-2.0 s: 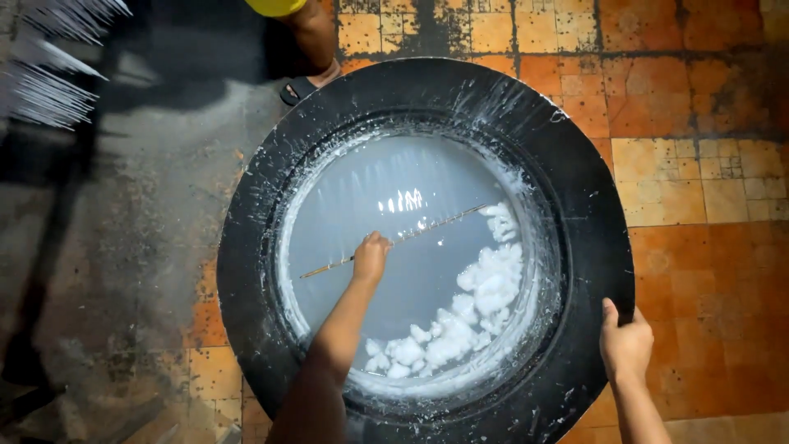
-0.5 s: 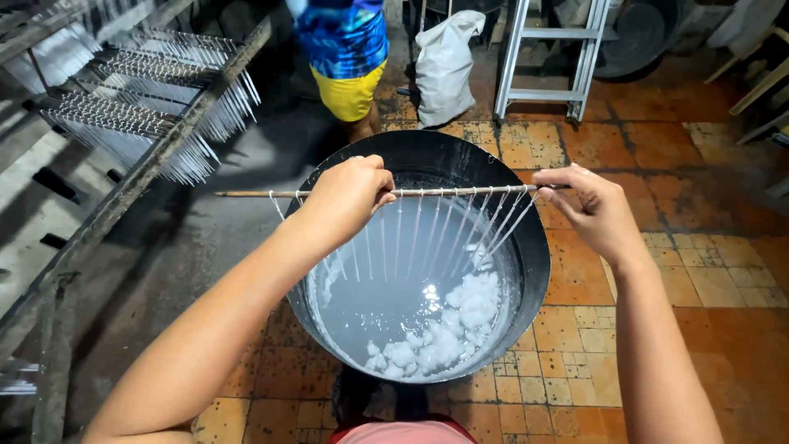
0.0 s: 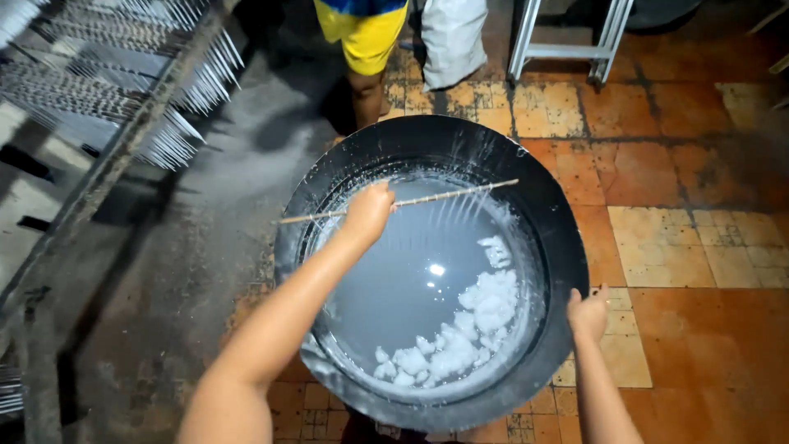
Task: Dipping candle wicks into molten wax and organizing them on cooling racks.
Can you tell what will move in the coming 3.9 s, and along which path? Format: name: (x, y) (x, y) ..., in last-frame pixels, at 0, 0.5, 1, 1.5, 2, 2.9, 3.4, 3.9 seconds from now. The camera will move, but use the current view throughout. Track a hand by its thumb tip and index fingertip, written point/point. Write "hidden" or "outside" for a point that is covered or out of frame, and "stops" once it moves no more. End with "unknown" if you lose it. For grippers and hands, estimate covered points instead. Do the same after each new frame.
thin wooden rod with hanging wicks: (398, 203) (401, 256) (404, 260) (402, 237) (406, 201) (400, 227) (396, 275) (411, 247)
left hand: (393, 210)/(387, 207) (396, 259)/(394, 260) (398, 264)/(396, 265) (393, 242)/(390, 243) (399, 208)/(386, 206) (390, 237)/(385, 235) (399, 275)/(395, 276) (404, 253)/(392, 252)
right hand: (573, 291)/(601, 287) (574, 283)/(585, 277) (571, 278)/(587, 274) (574, 284)/(589, 286) (569, 280)/(592, 271) (573, 285)/(589, 276) (576, 283)/(592, 275) (573, 278)/(587, 268)

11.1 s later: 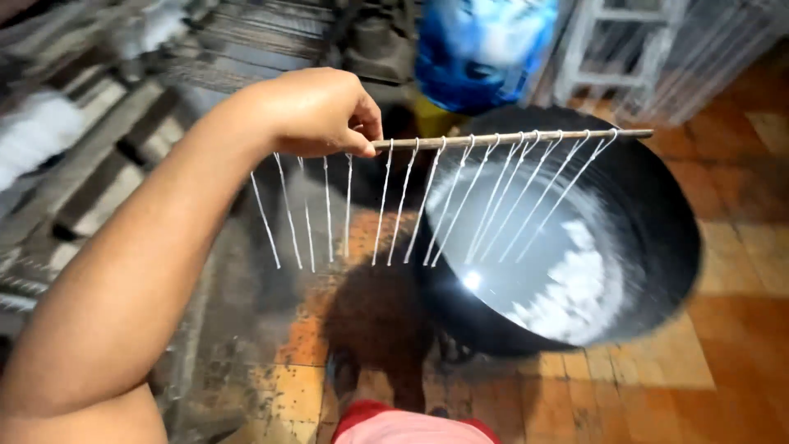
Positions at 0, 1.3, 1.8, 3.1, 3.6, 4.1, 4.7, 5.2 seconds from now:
pointed wooden rod with hanging wicks: (413, 146) (669, 170) (665, 190) (531, 195) (498, 246) (494, 246) (493, 252) (533, 208)
left hand: (365, 155)/(368, 151) (636, 177)/(634, 173) (627, 194)/(623, 187) (519, 201)/(515, 197) (488, 252)/(485, 250) (483, 250)/(483, 251) (484, 257)/(483, 256) (522, 214)/(517, 215)
right hand: (580, 281)/(609, 232) outside outside/(779, 176) (685, 270)/(737, 264) (693, 265)/(715, 257) (694, 262)/(710, 253) (693, 260)/(707, 252) (685, 259)/(723, 246)

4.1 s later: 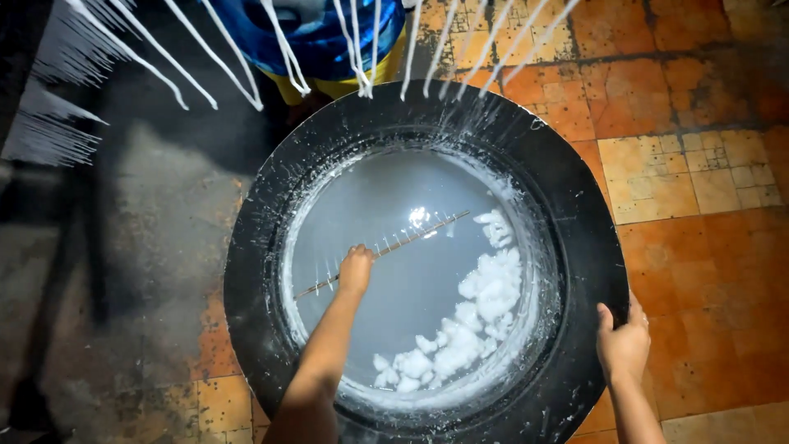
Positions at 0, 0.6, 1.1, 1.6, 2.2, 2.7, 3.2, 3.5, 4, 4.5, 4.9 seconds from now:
pointed wooden rod with hanging wicks: (383, 253) (384, 259) (386, 262) outside outside outside outside outside outside (479, 425) (409, 295)
left hand: (369, 260)/(369, 262) (373, 267)/(372, 265) (371, 276)/(365, 277) outside outside outside outside outside outside (438, 440)/(428, 443) (389, 303)/(384, 309)
right hand: (604, 309)/(628, 290) (603, 307)/(623, 290) (595, 297)/(644, 284) outside outside outside/(526, 403) (474, 401)/(487, 360) outside outside (588, 317)/(623, 318) (587, 314)/(609, 298)

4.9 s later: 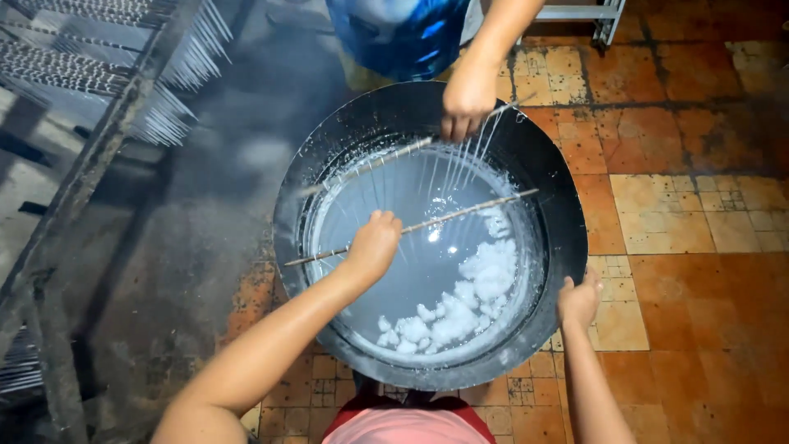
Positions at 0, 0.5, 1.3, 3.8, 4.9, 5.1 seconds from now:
pointed wooden rod with hanging wicks: (413, 228) (402, 240) (412, 273) (423, 272) (437, 269) (436, 274)
left hand: (397, 234)/(393, 236) (387, 248)/(392, 249) (399, 281)/(407, 278) (384, 280)/(395, 279) (395, 275)/(391, 279) (397, 279)/(389, 281)
right hand: (568, 281)/(588, 269) (571, 276)/(591, 266) (567, 268)/(576, 266) (571, 269)/(584, 261) (612, 249)/(608, 234) (609, 253)/(608, 233)

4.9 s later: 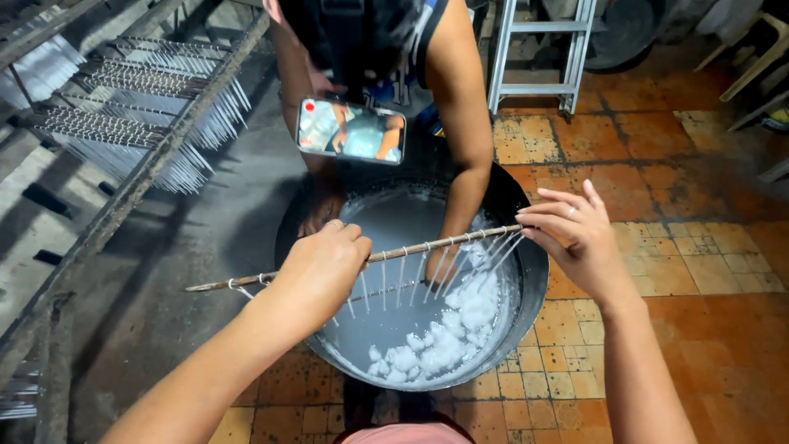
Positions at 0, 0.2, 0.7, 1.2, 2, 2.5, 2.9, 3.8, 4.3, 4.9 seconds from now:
pointed wooden rod with hanging wicks: (392, 254) (390, 257) (393, 254) (383, 227) (390, 275) (387, 236) (373, 204) (387, 218) (411, 255) (417, 299)
left hand: (360, 262)/(356, 264) (361, 265)/(354, 266) (370, 263)/(363, 265) (369, 228)/(368, 234) (373, 285)/(378, 281) (374, 241)/(371, 241) (359, 212)/(355, 211) (373, 230)/(361, 222) (397, 267)/(385, 263) (409, 304)/(401, 302)
right hand: (524, 234)/(518, 221) (519, 234)/(514, 218) (494, 236)/(485, 221) (537, 284)/(562, 268) (538, 273)/(551, 262) (541, 282)/(560, 270) (481, 196)/(482, 168) (449, 215)/(449, 206) (460, 241)/(459, 216) (538, 289)/(563, 287)

